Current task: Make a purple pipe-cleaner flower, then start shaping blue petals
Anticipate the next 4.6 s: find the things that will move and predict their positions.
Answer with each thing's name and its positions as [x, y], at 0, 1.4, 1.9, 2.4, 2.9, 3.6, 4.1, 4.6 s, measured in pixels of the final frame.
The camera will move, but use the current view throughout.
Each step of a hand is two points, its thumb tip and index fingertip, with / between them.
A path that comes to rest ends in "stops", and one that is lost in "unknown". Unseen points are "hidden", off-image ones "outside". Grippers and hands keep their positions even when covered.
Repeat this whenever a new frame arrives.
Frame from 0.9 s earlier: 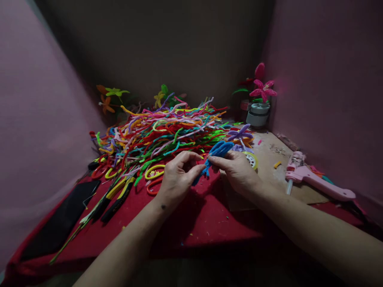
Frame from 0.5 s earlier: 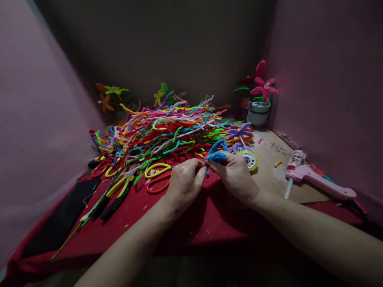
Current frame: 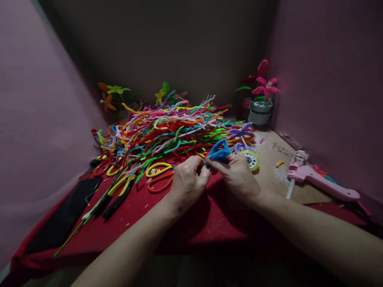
left hand: [204, 167]/[206, 171] [203, 160]/[202, 161] [209, 166]/[207, 171] [213, 168]/[210, 176] [211, 166]/[212, 170] [209, 166]/[209, 175] [207, 169]/[206, 176] [210, 170]/[210, 178]
right hand: [208, 160]/[210, 166] [212, 156]/[213, 157] [210, 158]/[211, 160] [219, 145]/[213, 147] [216, 147]/[212, 149] [212, 151]/[211, 156] [217, 146]/[217, 153] [219, 144]/[221, 148]

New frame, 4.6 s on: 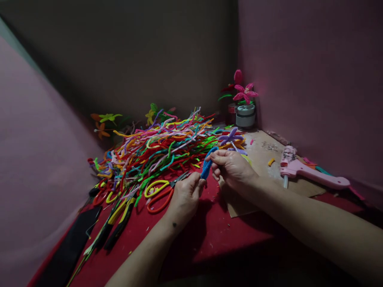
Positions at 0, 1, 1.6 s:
left hand: [204, 181]/[206, 190] [202, 179]/[203, 186] [202, 182]/[196, 177]
right hand: [208, 155]/[210, 159] [203, 160]/[206, 165] [204, 158]/[209, 165]

